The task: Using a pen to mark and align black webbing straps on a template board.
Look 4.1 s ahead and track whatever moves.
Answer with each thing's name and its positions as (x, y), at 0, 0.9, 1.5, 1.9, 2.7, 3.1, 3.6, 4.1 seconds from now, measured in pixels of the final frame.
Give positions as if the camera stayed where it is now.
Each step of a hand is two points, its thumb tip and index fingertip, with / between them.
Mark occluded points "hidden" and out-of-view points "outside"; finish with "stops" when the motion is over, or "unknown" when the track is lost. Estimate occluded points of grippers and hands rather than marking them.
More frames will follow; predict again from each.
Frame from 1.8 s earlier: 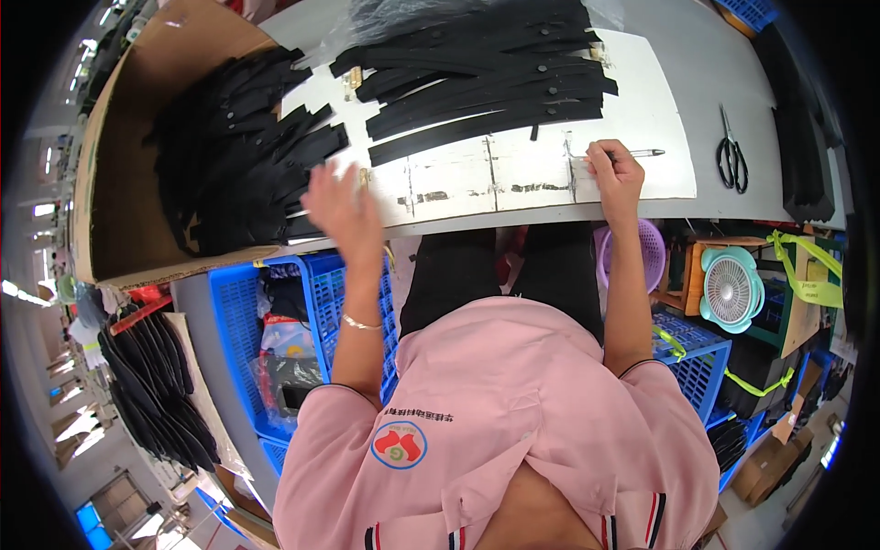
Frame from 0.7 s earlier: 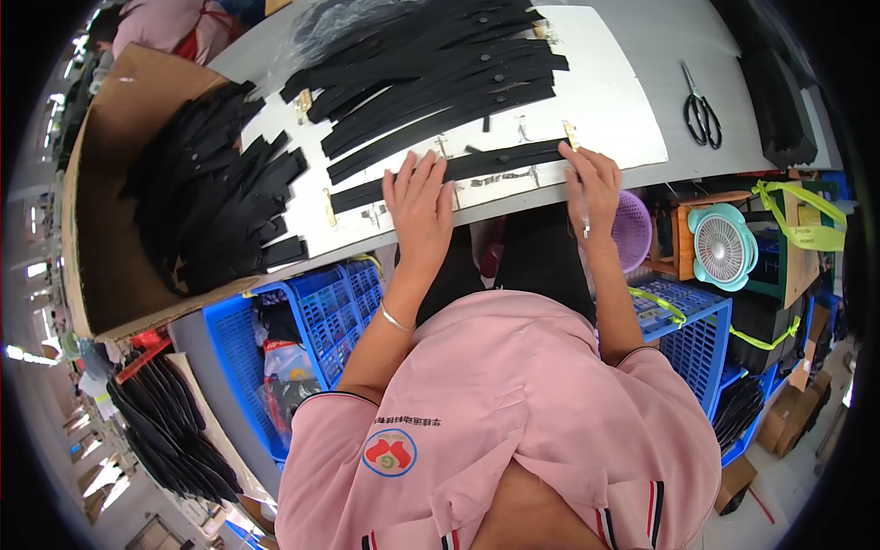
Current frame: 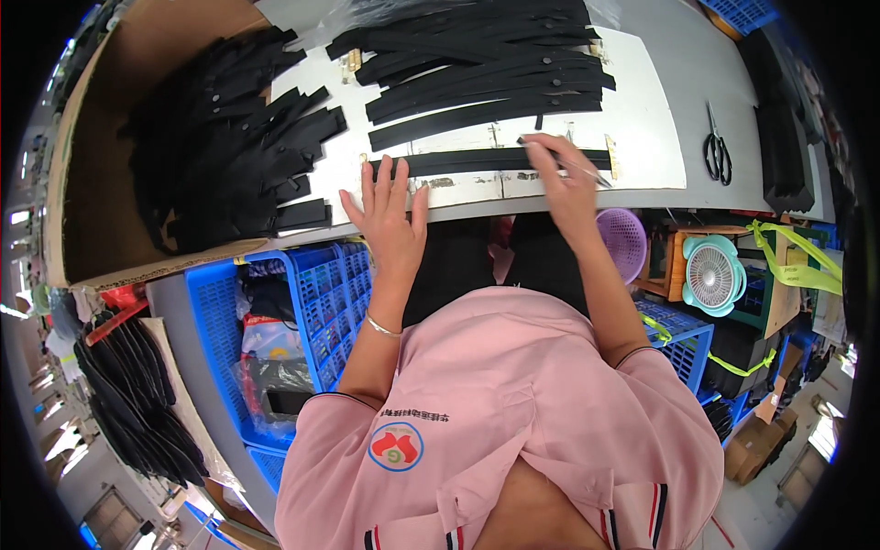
clear ballpoint pen: (575, 164) (451, 141) (469, 145) (535, 139) (524, 146) (548, 146) (606, 147) (598, 153)
left hand: (423, 192)/(405, 165) (445, 198)/(408, 166) (446, 202)/(406, 166) (447, 201)/(404, 165) (484, 170)/(481, 162) (482, 170)/(479, 162) (539, 163)/(539, 155) (560, 164)/(560, 156)
right hand: (531, 150)/(527, 141) (417, 151)/(422, 150) (436, 160)/(437, 162) (504, 136)/(504, 140) (499, 148)/(499, 152) (516, 149)/(514, 152) (577, 139)/(575, 141) (574, 145)/(572, 147)

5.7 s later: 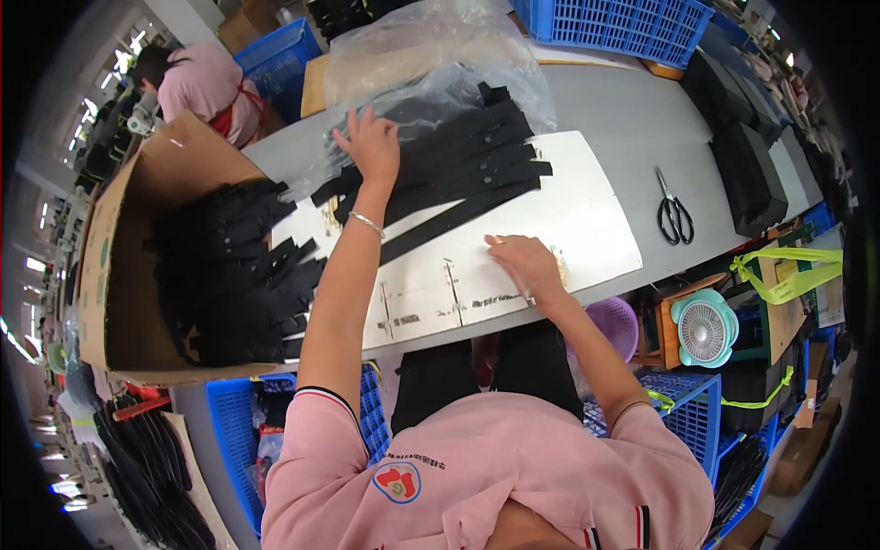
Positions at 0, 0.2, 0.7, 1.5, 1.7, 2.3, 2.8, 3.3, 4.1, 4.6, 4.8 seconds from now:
clear ballpoint pen: (520, 282) (488, 239) (460, 187) hidden hidden (539, 275) (539, 269) (390, 342) (365, 314) (518, 287) (515, 304)
bunch of black zipper strips: (447, 165) (458, 166) (433, 152) (411, 77) (396, 78) (325, 116) hidden hidden hidden hidden hidden
clear plastic bag: (433, 76) (437, 75) (417, 63) (431, 46) (419, 53) (395, 167) stops
black zipper strip: hidden hidden hidden hidden hidden hidden hidden hidden (282, 335) (408, 291) (420, 291)
left hand: (401, 139)/(387, 116) (403, 120)/(382, 103) (397, 107)/(396, 109) (398, 132)/(397, 129) (388, 128)/(388, 127) (330, 184)/(351, 169) (458, 451)/(473, 437) (386, 549)/(390, 528) (349, 368)/(345, 360) (398, 338)/(381, 310) (415, 331)/(397, 299)
right hand: (498, 259)/(497, 250) (467, 239)/(467, 215) (443, 196)/(438, 167) (442, 98)/(442, 78) (435, 108)/(437, 84) (522, 266)/(527, 240) (526, 255)/(530, 237) (362, 323)/(355, 315) (343, 315)/(335, 307) (507, 269)/(505, 259) (507, 277)/(509, 266)

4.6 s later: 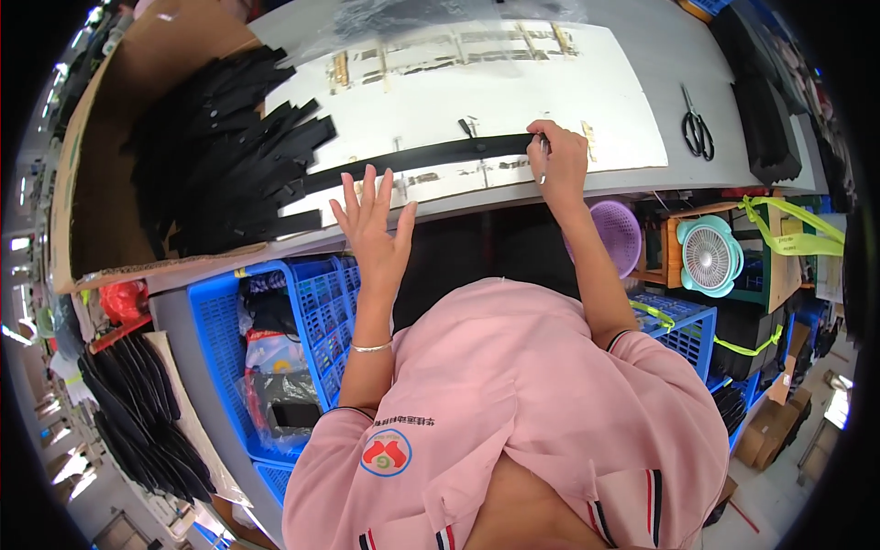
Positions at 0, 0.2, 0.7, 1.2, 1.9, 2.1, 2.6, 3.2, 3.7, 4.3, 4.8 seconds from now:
clear ballpoint pen: (542, 159) (539, 177) (556, 194) (581, 193) (444, 129) (436, 133) (437, 136) (425, 149) (513, 124) (506, 132) (496, 137)
black zipper strip: (419, 157) (436, 154) (468, 154) (473, 153) (468, 154) (469, 154) (465, 154) (469, 155) (471, 155) stops
left hand: (408, 206)/(389, 173) (426, 200)/(407, 163) (453, 207)/(432, 166) (423, 204)/(394, 171) (426, 200)/(398, 169) (427, 200)/(394, 168) (428, 201)/(393, 169) (425, 203)/(392, 170) (430, 201)/(395, 166) (484, 195)/(468, 161) (481, 195)/(467, 162)
right hand: (531, 140)/(530, 128) (530, 148)/(535, 135) (545, 168)/(554, 155) (572, 162)/(575, 151) (410, 141)/(411, 144) (405, 146)/(411, 146) (404, 152)/(410, 151) (407, 165)/(418, 171) (483, 130)/(482, 136) (480, 136)/(481, 140) (478, 149)/(484, 152)

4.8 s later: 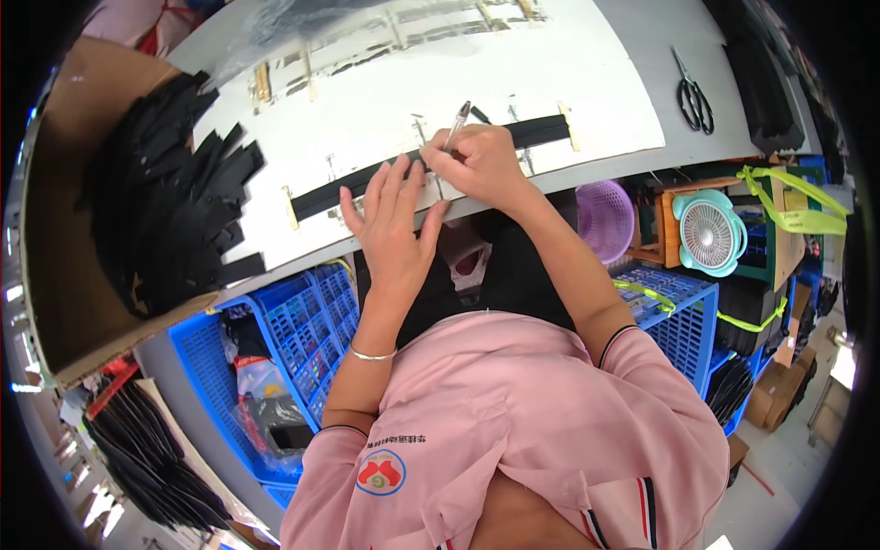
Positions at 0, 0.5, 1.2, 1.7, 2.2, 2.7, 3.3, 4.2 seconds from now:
clear ballpoint pen: (451, 135) (564, 108) (550, 117) (564, 119) (589, 115) (582, 111) (529, 205) (556, 180)
black zipper strip: (429, 159) (429, 158) (423, 166) (422, 166) (416, 102) stops
black zipper strip: hidden hidden hidden hidden hidden (210, 197) (408, 157) (406, 162)
left hand: (442, 206)/(420, 170) (452, 198)/(435, 162) (507, 148)/(506, 140) (503, 164)/(497, 133) (442, 129)/(428, 95) (252, 165)/(249, 156) (450, 149)/(453, 128) (374, 217)/(340, 190)
right hand: (430, 153)/(439, 155) (526, 109)/(523, 119) (519, 119)/(526, 135) (525, 129)/(523, 133) (548, 112)/(542, 117) (538, 108)/(531, 111) (511, 170)/(511, 145) (516, 138)/(510, 122)

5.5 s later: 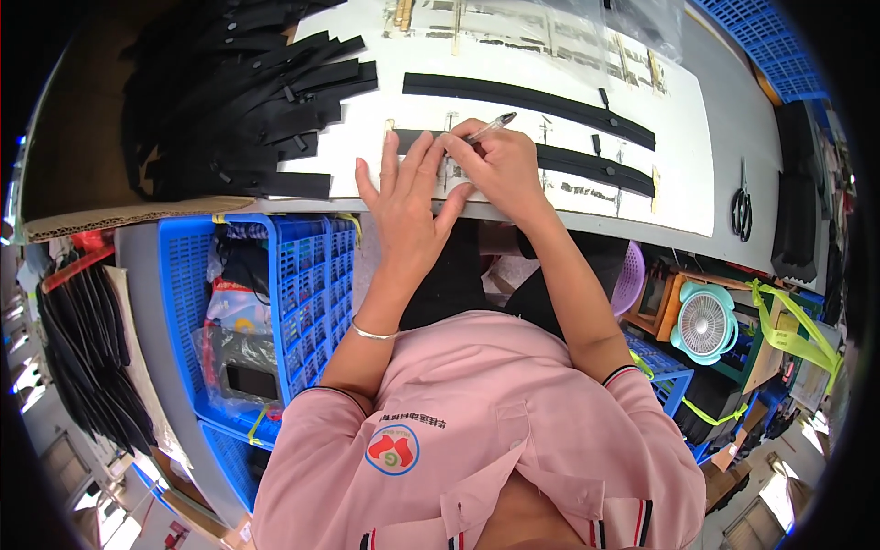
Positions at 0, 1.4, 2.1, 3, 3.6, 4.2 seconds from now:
clear ballpoint pen: (481, 133) (577, 146) (676, 172) (638, 167) (648, 173) (670, 182)
black zipper strip: (533, 155) (521, 156) (515, 156) (510, 157) (512, 157) (529, 105)
left hand: (464, 189)/(440, 146) (524, 201)/(522, 169) (519, 199)/(519, 168) (601, 179)/(602, 169) (594, 185)/(600, 167) (487, 171)/(516, 135)
right hand: (447, 142)/(450, 149) (547, 142)/(543, 147) (639, 154)/(629, 155) (619, 155)/(614, 160) (618, 166)/(611, 171) (641, 163)/(633, 164)

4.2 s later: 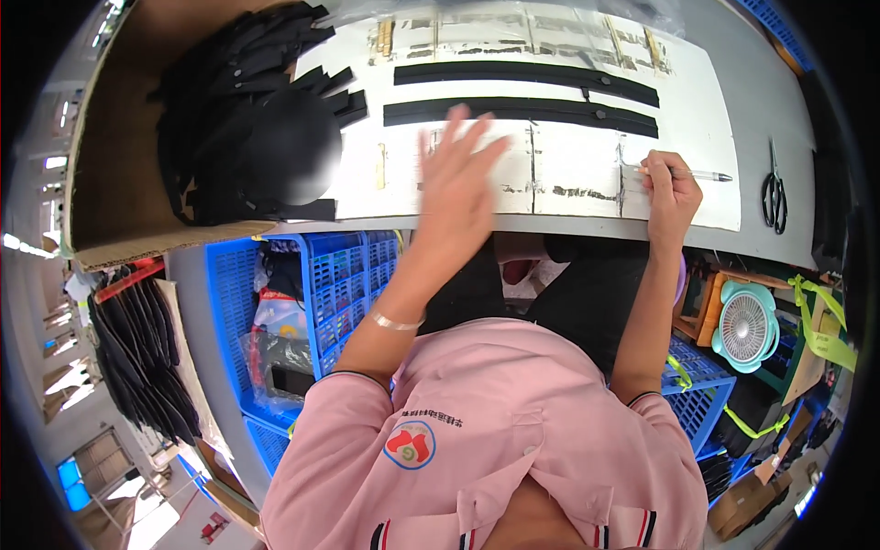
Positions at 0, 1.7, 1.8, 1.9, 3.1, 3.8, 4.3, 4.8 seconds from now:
clear ballpoint pen: (685, 173) (647, 248) (647, 249) (644, 248) (486, 137) (472, 151) (574, 147) (590, 147)
left hand: (480, 182)/(504, 143) (493, 197)/(490, 163) (483, 201)/(478, 166) (460, 202)/(446, 166) (453, 197)/(435, 166) stops
right hand: (651, 156)/(643, 157) (635, 205)/(651, 184) (639, 205)/(654, 185) (644, 206)/(655, 186) (446, 146)/(453, 142) (443, 164)/(452, 163) (527, 149)/(527, 152) (548, 138)/(549, 144)

